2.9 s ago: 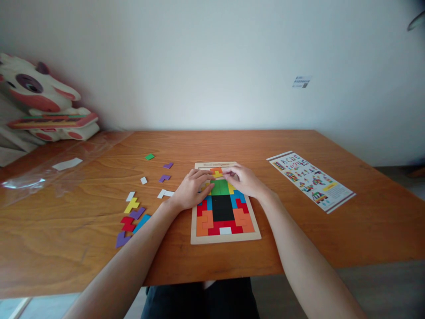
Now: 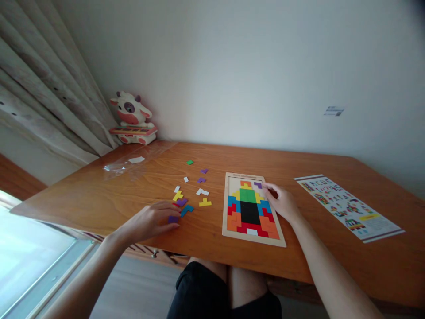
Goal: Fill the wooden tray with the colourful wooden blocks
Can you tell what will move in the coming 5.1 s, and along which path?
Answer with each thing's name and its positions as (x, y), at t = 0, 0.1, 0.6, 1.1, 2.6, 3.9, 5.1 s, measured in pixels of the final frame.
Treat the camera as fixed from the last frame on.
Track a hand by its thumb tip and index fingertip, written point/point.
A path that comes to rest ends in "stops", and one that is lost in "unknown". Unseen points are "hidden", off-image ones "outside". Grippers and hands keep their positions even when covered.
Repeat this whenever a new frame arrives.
purple L-shaped block: (258, 184) (258, 184) (258, 184) (261, 184) (263, 195) stops
purple L-shaped block: (173, 219) (174, 221) (177, 219) (187, 214) (232, 185) (230, 189) (231, 190)
left hand: (176, 225)/(182, 218) (175, 223)/(183, 220) (174, 220)/(184, 218) (188, 216)/(191, 215) (234, 186)/(233, 185) (231, 189)/(236, 185) (231, 190)/(235, 189)
right hand: (265, 190)/(261, 186) (264, 190)/(261, 186) (259, 187)/(258, 182) (258, 188)/(260, 184) (262, 194)/(262, 196) (264, 186)/(263, 192) (263, 188)/(261, 191)

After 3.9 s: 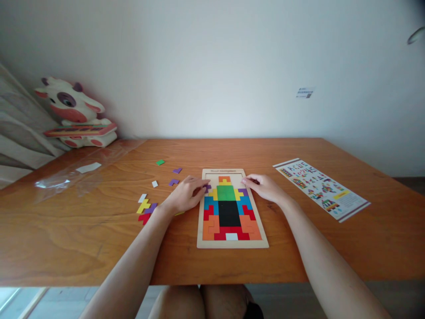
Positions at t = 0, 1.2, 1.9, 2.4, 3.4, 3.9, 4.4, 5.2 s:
small green block: (161, 162) (161, 162) (161, 162) (161, 162) (161, 162) (161, 162) (161, 162) (171, 172)
left hand: (206, 189)/(212, 184) (207, 189)/(212, 188) (208, 189)/(213, 189) (207, 190)/(213, 189) (214, 199)/(214, 190) (212, 192)/(213, 187) (196, 182)/(193, 176) (174, 168)/(167, 163)

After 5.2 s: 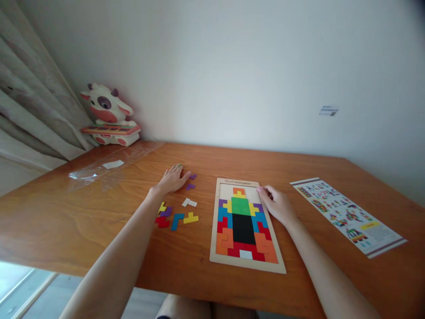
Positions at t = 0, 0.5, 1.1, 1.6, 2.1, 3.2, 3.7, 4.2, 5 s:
small green block: (187, 177) (195, 185) (195, 189) (192, 187) (193, 184) (181, 186) (184, 186) (183, 188) (191, 184)
small purple corner block: (193, 176) (199, 187) (200, 192) stops
left hand: (190, 173)/(184, 168) (198, 195)/(202, 191) (196, 192)/(201, 188) (195, 190)/(197, 187) (190, 186)/(195, 180) (179, 187)/(183, 186) (181, 187)/(183, 186) (181, 189)/(182, 188) (176, 185)/(173, 186)

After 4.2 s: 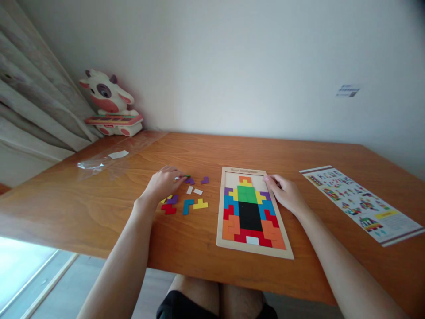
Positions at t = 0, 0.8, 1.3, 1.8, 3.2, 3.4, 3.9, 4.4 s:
purple wooden block: (173, 199) (173, 199) (173, 199) (190, 187) (190, 180) stops
left hand: (185, 177)/(186, 177) (180, 174)/(178, 175) (180, 193)/(174, 171) (194, 191)/(191, 180) (194, 185)/(195, 178) (192, 185)/(194, 177) (188, 185)/(193, 180) (192, 182)/(196, 179)

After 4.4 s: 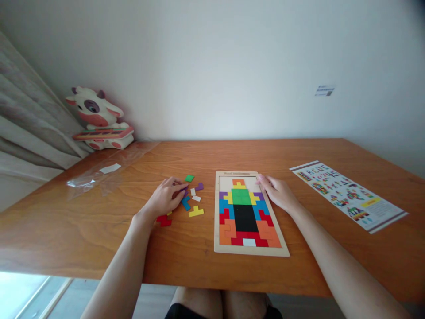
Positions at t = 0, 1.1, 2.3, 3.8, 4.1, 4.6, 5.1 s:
purple wooden block: (181, 189) (171, 185) (160, 171) (169, 171) (171, 170) (169, 171) (184, 172)
yellow T-shaped block: (169, 213) (169, 213) (169, 213) hidden (171, 210) (193, 185) (255, 166)
left hand: (186, 190)/(190, 186) (184, 182)/(181, 183) (162, 167)/(159, 168) (170, 170)/(166, 167) (173, 171)/(168, 167) (169, 169)/(165, 166) (183, 169)/(181, 168)
right hand: (260, 176)/(256, 185) (260, 177)/(257, 185) (182, 197)/(187, 190) (166, 217)/(169, 208) (175, 215)/(173, 207) (192, 190)/(193, 186) (257, 167)/(257, 165)

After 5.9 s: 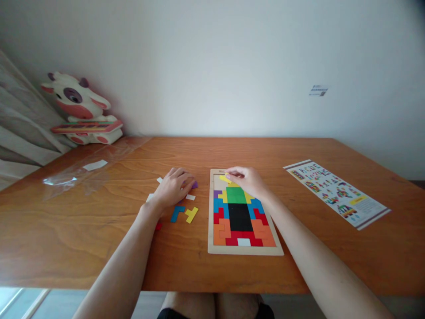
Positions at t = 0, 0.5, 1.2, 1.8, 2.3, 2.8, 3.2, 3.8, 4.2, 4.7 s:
yellow T-shaped block: (225, 179) (219, 185) stops
yellow T-shaped block: (191, 214) (191, 214) (191, 214) (191, 214) (215, 189) (238, 164) (259, 169) (251, 187) (254, 175) (248, 185)
left hand: (193, 183)/(195, 181) (215, 196)/(219, 184) (212, 193)/(217, 191) (191, 175)/(193, 173) (192, 176)/(195, 176) (197, 182)/(201, 181) (201, 185)/(206, 185) (202, 186)/(208, 188) stops
right hand: (227, 176)/(224, 174) (220, 180)/(215, 178) (221, 183)/(218, 182) (186, 223)/(193, 211) (185, 215)/(192, 215) (240, 161)/(240, 162) (260, 172)/(259, 163) (249, 190)/(251, 185) (252, 176)/(250, 170) (248, 183)/(248, 182)

